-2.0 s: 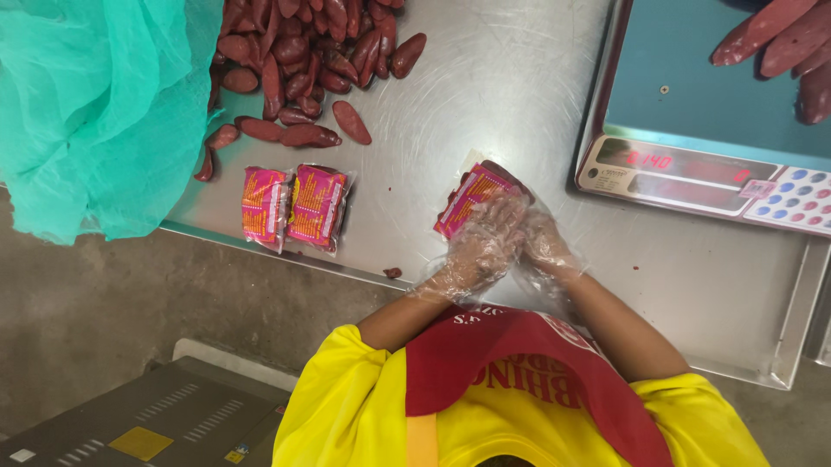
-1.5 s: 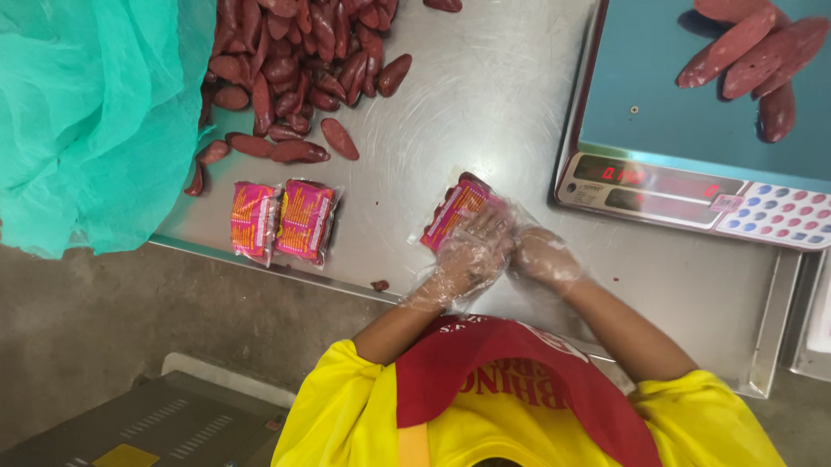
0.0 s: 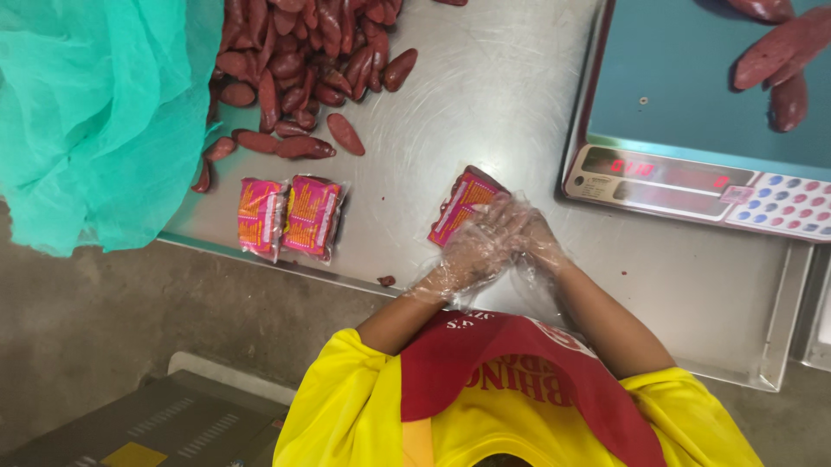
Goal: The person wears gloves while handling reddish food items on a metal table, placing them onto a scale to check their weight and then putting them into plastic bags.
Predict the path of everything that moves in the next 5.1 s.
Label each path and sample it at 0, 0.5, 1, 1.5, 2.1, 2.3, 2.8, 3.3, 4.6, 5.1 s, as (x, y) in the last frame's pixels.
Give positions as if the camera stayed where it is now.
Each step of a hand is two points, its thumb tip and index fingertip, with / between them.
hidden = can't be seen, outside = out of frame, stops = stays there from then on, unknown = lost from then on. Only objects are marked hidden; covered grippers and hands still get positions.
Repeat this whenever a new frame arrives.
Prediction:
pink printed plastic bag: (473, 210) (476, 217) (474, 210) (469, 210) (472, 217) (470, 208) (468, 206) (465, 212) (457, 216) (464, 215)
long red sausage slice: (771, 54) (659, 162) (580, 238) hidden hidden hidden hidden hidden hidden hidden
red sausage slice: (805, 52) (805, 52) (805, 52) (805, 52) (760, 76) (721, 100) hidden hidden hidden hidden
dark red sausage slice: (788, 101) (788, 101) (788, 101) (788, 101) (788, 101) (783, 97) (771, 87) (760, 78) hidden hidden
wide red sausage slice: (763, 8) (763, 8) (763, 8) (763, 8) (763, 8) (763, 8) (763, 8) (763, 8) (763, 8) (676, 26)
left hand: (521, 246)/(527, 208) (509, 246)/(486, 191) (511, 228)/(496, 192) (515, 243)/(521, 204) (503, 242)/(480, 190) (504, 242)/(493, 196) (518, 237)/(513, 196) (510, 247)/(502, 197) (511, 244)/(505, 184) (504, 250)/(500, 204)
right hand: (510, 212)/(496, 209) (716, 31)/(718, 37) (593, 237)/(584, 228) (514, 192)/(498, 201) (727, 54)/(738, 37) (698, 130)/(714, 110) (505, 224)/(494, 229) (719, 108)/(739, 79) (540, 215)/(538, 207) (683, 39)/(709, 22)

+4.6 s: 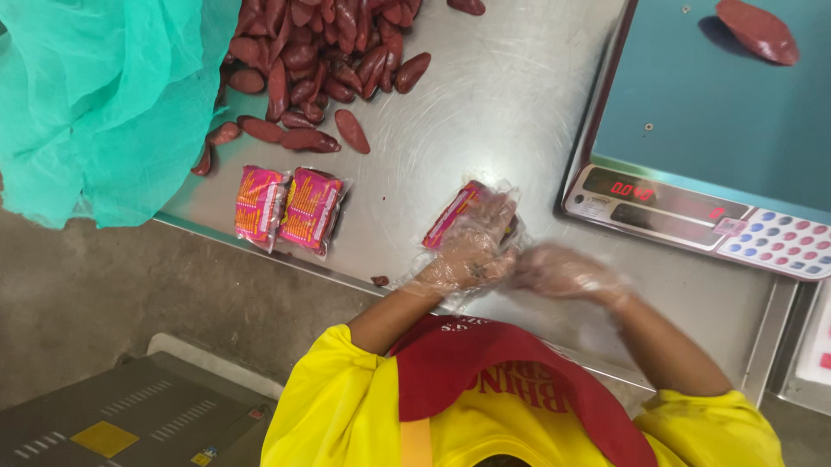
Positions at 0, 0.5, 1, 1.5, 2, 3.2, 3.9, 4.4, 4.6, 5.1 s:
pink printed plastic bag: (465, 218) (470, 218) (465, 217) (465, 213) (475, 209) (508, 255) (501, 264) (546, 257) (537, 207) (239, 187)
wide red sausage slice: (757, 31) (705, 53) (529, 249) hidden hidden hidden hidden hidden hidden hidden
left hand: (517, 251)/(516, 191) (506, 256)/(507, 211) (515, 247)/(512, 211) (508, 254)/(521, 219) (520, 205)/(524, 167) (496, 275)/(514, 243) (492, 256)/(487, 251) (518, 266)/(527, 238) (513, 227)/(502, 208) (206, 165)/(223, 171)
right hand: (546, 225)/(543, 217) (703, 68)/(729, 53) (534, 286)/(526, 257) (498, 217)/(488, 213) (473, 267)/(472, 253) (510, 281)/(521, 242) (515, 272)/(515, 260) (553, 236)/(543, 233) (575, 214)/(570, 222) (452, 186)/(464, 169)

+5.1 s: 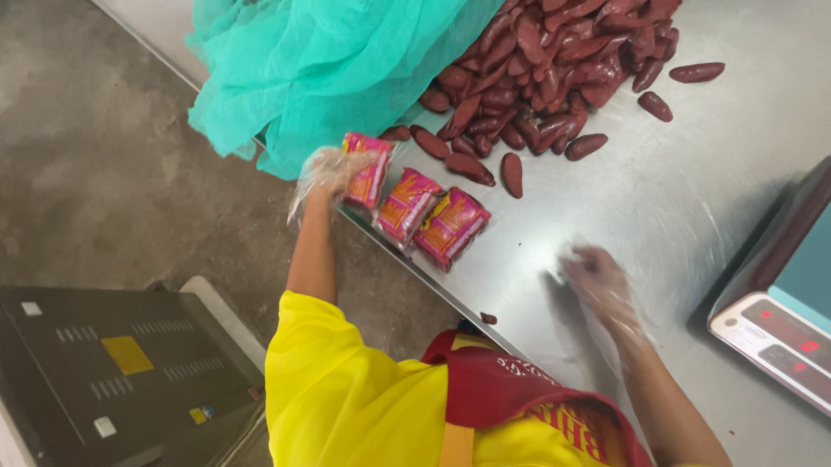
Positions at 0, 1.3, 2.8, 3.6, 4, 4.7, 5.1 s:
pink printed plastic bag: (364, 170) (386, 160) stops
bunch of red sausage slices: hidden hidden hidden hidden (563, 172) (559, 183) (566, 190)
left hand: (378, 148)/(376, 155) (566, 147)/(559, 146) (572, 56)/(572, 38) (560, 157)/(572, 124) (559, 140)/(559, 124) (557, 109)/(546, 95) (582, 156)/(573, 155)
right hand: (568, 265)/(580, 254) (789, 243)/(797, 238) (708, 139)/(720, 122) (582, 136)/(595, 115) (637, 178)/(647, 185) (611, 145)/(611, 136) (620, 147)/(621, 129)

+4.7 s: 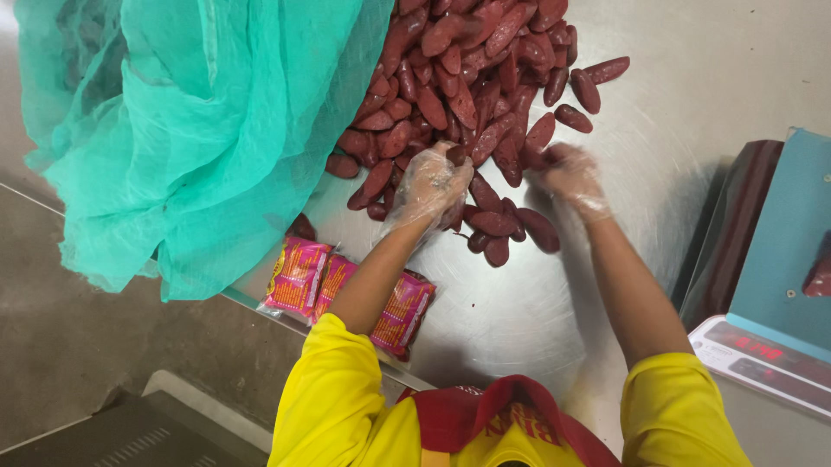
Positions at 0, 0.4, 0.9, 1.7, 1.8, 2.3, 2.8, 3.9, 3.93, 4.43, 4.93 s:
bunch of red sausage slices: (493, 223) (502, 231) (522, 240) outside outside (813, 264) stops
red sausage slice: hidden hidden hidden hidden hidden outside outside outside outside (739, 376) outside
small dark sausage slice: hidden hidden hidden (612, 167) (689, 177) hidden hidden hidden hidden hidden hidden
small dark sausage slice: hidden hidden hidden hidden hidden outside (665, 420) (583, 248) (585, 246) (497, 182) (497, 184)
left hand: (470, 163)/(454, 143) (508, 195)/(500, 191) (504, 226)/(507, 214) (608, 193)/(609, 156) (671, 207)/(685, 159) outside (539, 273)/(505, 221) (578, 296)/(590, 279) (573, 284)/(589, 266) (483, 218)/(504, 193) (487, 222)/(504, 197)
right hand: (534, 174)/(532, 163) (543, 173)/(540, 152) (530, 277)/(523, 242) outside outside outside (656, 428)/(652, 402) outside outside (780, 402)/(777, 378) outside

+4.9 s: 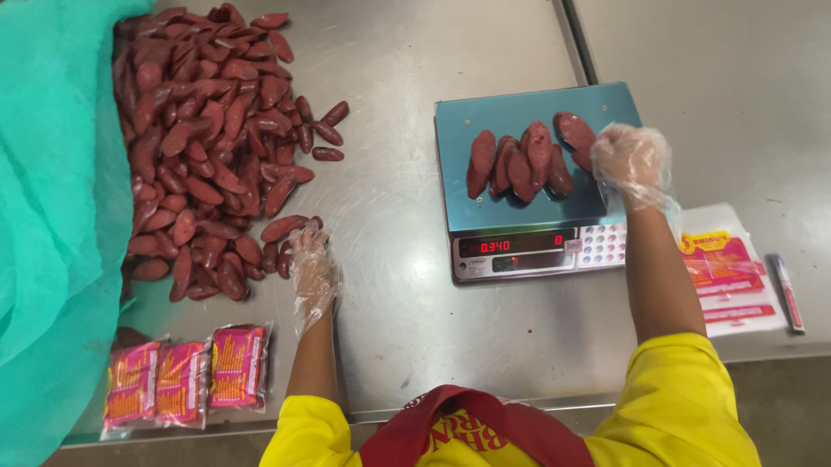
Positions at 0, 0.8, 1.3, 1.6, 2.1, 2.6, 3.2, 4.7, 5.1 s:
pink printed plastic bag: (717, 266) (717, 266) (717, 266) (741, 256) (502, 332) (293, 289) (354, 305) (379, 307) (369, 317)
wide oval sausage slice: (575, 132) (537, 316) (345, 258) (328, 241) (303, 259) stops
red sausage slice: (591, 156) (605, 155) (605, 155) (605, 155) (605, 155) (605, 155) (560, 213) hidden hidden
left hand: (326, 258)/(325, 233) (402, 282)/(414, 275) (339, 255)/(338, 251) (339, 269)/(331, 257) (435, 304)/(480, 312) (314, 308)/(309, 314) (424, 315)/(407, 285) (431, 333)/(430, 304) (422, 342)/(440, 313)
right hand: (596, 141)/(591, 143) (531, 304)/(527, 287) (681, 272)/(682, 263) (714, 269)/(715, 263) (531, 309)/(526, 302) (540, 197)/(542, 193) (518, 220)/(519, 210) (436, 333)/(431, 328) (409, 336)/(402, 321)

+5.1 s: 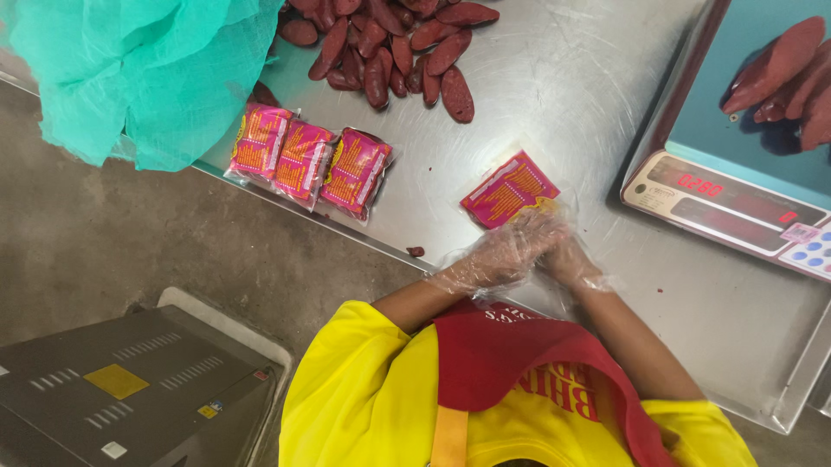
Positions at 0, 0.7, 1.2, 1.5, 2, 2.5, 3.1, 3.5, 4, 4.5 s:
left hand: (525, 246)/(564, 229) (538, 224)/(545, 201) (542, 228)/(537, 191) (544, 236)/(559, 203) (546, 224)/(565, 192) (541, 225)/(556, 196) (552, 236)/(560, 195) (552, 222)/(568, 197) (548, 225)/(566, 198) (533, 219)/(551, 199)
right hand: (518, 233)/(518, 215) (686, 216)/(679, 204) (761, 225)/(774, 209) (532, 228)/(532, 209) (516, 213)/(513, 193) (661, 176)/(662, 165) (690, 185)/(702, 164) (553, 245)/(560, 220) (585, 222)/(581, 218) (821, 154)/outside

